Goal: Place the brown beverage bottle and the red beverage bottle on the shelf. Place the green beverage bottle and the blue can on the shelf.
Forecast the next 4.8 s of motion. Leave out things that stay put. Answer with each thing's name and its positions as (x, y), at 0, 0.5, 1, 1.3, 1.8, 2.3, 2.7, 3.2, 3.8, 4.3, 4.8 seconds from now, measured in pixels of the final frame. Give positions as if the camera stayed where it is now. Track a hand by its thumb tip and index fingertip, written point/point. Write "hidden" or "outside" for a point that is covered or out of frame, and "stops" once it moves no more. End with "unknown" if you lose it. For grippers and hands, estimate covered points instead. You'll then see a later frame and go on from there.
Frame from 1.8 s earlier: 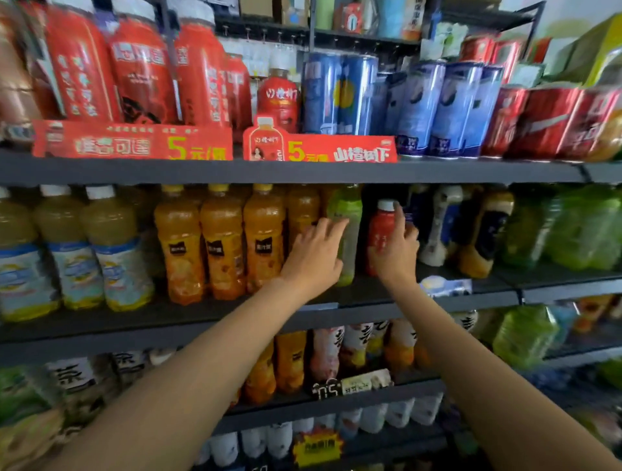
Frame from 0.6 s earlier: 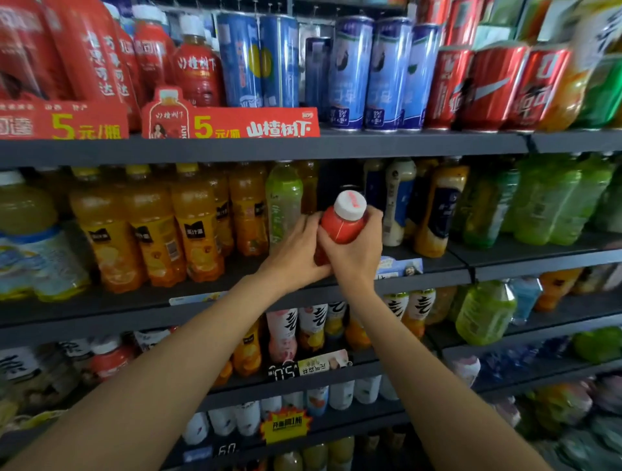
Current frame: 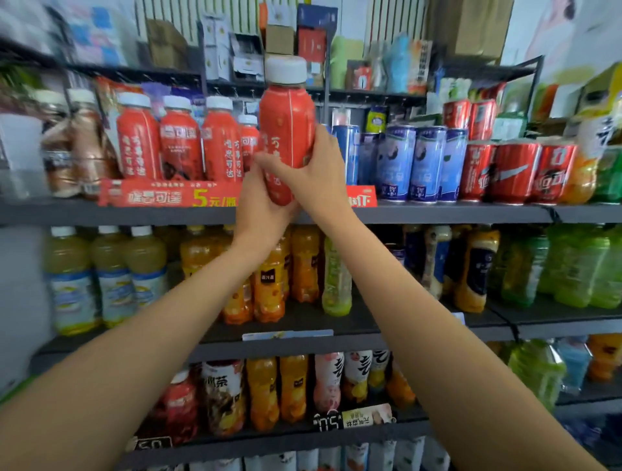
red beverage bottle with white cap: (286, 131) (266, 111) (256, 139) (252, 146) stops
green tea bottle with white cap: (337, 277) (337, 277) (337, 277) (337, 277) (337, 277) (337, 277) (337, 277) (339, 267) (463, 278) (580, 286) (608, 265)
left hand: (312, 184)/(285, 152) (221, 157)/(228, 142) (219, 161)/(229, 145) (217, 163)/(227, 145) (215, 172)/(226, 147) (264, 237)/(274, 221) (320, 292)/(320, 269) (317, 298)/(309, 271) (445, 319)/(440, 283) (587, 323)/(544, 284) (617, 299)/(582, 261)
right hand: (254, 156)/(294, 131) (235, 123)/(272, 105) (236, 143)/(264, 133) (241, 153)/(266, 139) (249, 176)/(245, 175) (305, 210)/(295, 193) (345, 287)/(364, 274) (321, 290)/(343, 278) (430, 305)/(450, 292) (566, 299)/(563, 298) (603, 283)/(600, 277)

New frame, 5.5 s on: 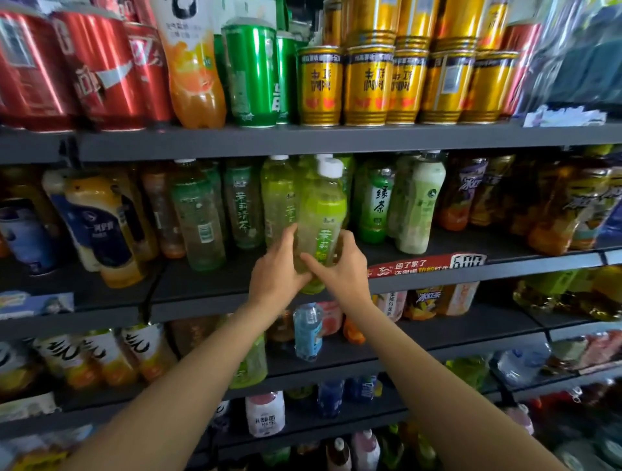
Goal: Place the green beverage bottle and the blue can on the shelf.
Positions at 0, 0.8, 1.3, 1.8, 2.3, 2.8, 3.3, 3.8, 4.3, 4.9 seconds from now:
green tea bottle with white cap: (322, 221) (319, 207) (322, 208) (314, 217) stops
slim blue can: (27, 238) (27, 238) (27, 238) (27, 238) (27, 238) (27, 238) outside outside outside outside
left hand: (315, 266)/(295, 219) (316, 243)/(330, 208) (312, 243)/(334, 210) (309, 251)/(323, 222) (133, 283)/(142, 246) outside outside outside outside outside
right hand: (301, 253)/(326, 236) (338, 222)/(364, 212) (347, 224)/(359, 214) (355, 211)/(353, 205) (166, 250)/(160, 242) outside outside outside outside outside

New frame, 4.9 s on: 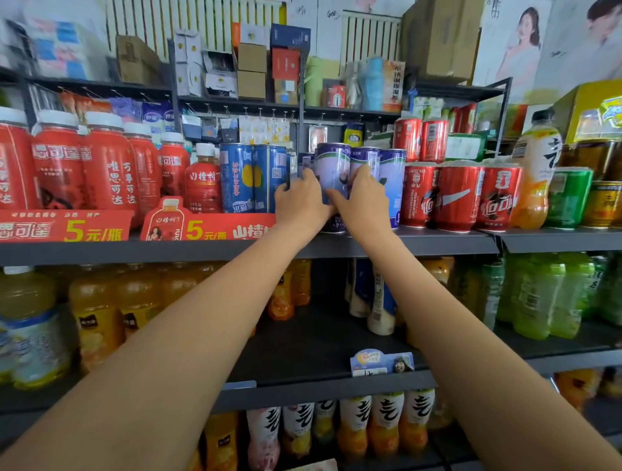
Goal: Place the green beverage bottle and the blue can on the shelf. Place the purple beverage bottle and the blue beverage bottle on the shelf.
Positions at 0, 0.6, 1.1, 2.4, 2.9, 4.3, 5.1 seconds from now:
purple and white bottle with black cap: outside outside outside outside outside outside (431, 468)
left hand: (336, 198)/(307, 176) (335, 197)/(308, 179) (307, 249)/(312, 229) (528, 459)/(512, 423) outside outside outside/(403, 463)
right hand: (329, 186)/(349, 180) (343, 191)/(342, 194) (347, 243)/(340, 229) (564, 466)/(559, 458) outside outside outside/(422, 454)

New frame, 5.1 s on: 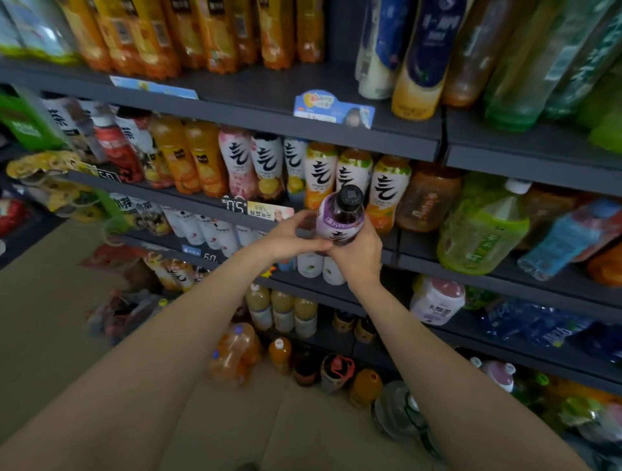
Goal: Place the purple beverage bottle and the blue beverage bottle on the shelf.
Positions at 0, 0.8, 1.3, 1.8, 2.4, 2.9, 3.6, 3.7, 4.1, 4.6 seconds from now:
purple and white bottle with black cap: (339, 219) (285, 171) (289, 176) (296, 183) (286, 180) (293, 177) stops
price tag marked 5.0: (259, 209) (259, 209) (259, 209) (253, 210) (248, 211) (247, 211) (251, 214) (252, 214) (246, 210) (236, 209)
left hand: (334, 240)/(322, 212) (264, 190)/(279, 177) (262, 220)/(270, 196) (267, 216)/(279, 201) (266, 211)/(274, 213) (270, 208)/(270, 209) (276, 210)/(276, 212) (277, 210)/(277, 213) (279, 207)/(273, 210) (268, 197)/(266, 195)
right hand: (316, 238)/(344, 213) (266, 187)/(293, 172) (270, 180)/(305, 176) (278, 188)/(313, 177) (264, 193)/(293, 172) (274, 183)/(306, 176) (275, 178)/(306, 168) (275, 178)/(306, 168) (274, 186)/(306, 176) (287, 199)/(297, 205)

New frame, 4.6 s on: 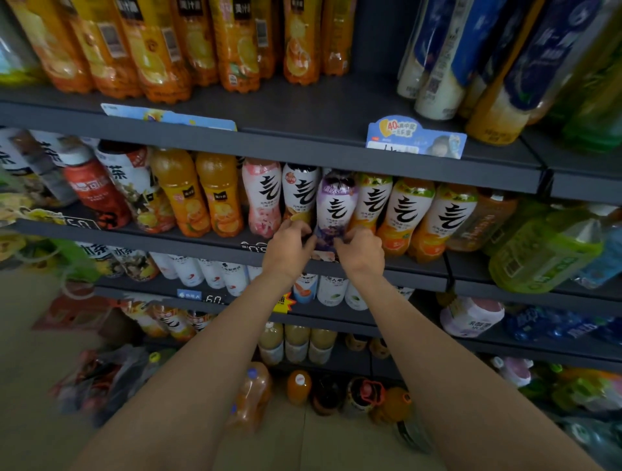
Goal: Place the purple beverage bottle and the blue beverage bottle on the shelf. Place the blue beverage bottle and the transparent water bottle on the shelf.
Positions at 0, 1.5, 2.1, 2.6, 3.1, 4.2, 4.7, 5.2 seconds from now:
blue beverage bottle with blue cap: hidden (555, 322) (555, 322) (555, 322) (555, 322) (568, 329) outside outside
price tag marked 5.0: (262, 249) (278, 248) (278, 248) (278, 248) hidden hidden hidden hidden
left hand: (313, 235)/(307, 232) (585, 289)/(569, 270) (592, 303)/(579, 282) (598, 349)/(582, 326) (607, 364)/(575, 341) (582, 348)/(548, 322) outside outside
right hand: (337, 236)/(345, 241) (589, 317)/(587, 319) (601, 268)/(620, 260) outside outside (566, 321)/(585, 310) outside outside

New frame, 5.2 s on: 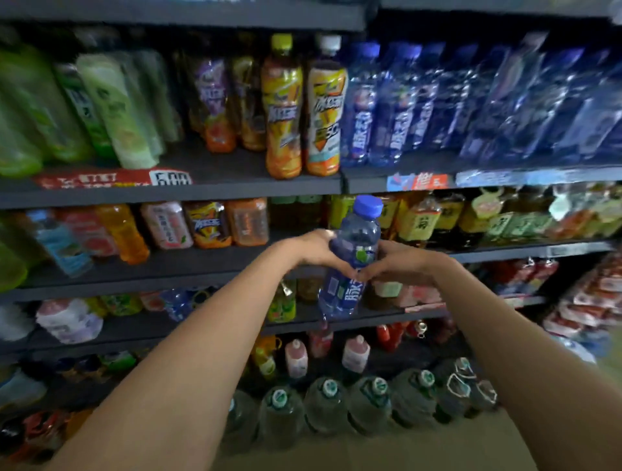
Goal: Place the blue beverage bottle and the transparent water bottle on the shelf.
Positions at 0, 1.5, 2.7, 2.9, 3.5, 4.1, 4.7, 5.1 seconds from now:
blue beverage bottle with blue cap: (350, 257) (437, 100) stops
blue beverage bottle with blue cap: (177, 303) (177, 303) (177, 298) (179, 302) (253, 247) (503, 91) (476, 99) (480, 100)
left hand: (353, 277)/(355, 259) (384, 168)/(385, 153) (180, 295)/(159, 290) (184, 310)/(168, 301) (262, 253)/(259, 235) (468, 144)/(461, 120) (433, 149)/(432, 125) (463, 131)/(465, 119)
right hand: (356, 282)/(342, 259) (402, 158)/(400, 144) (181, 320)/(195, 297) (172, 319)/(190, 296) (235, 255)/(272, 244) (473, 96)/(510, 85) (455, 108)/(484, 98) (488, 116)/(517, 109)

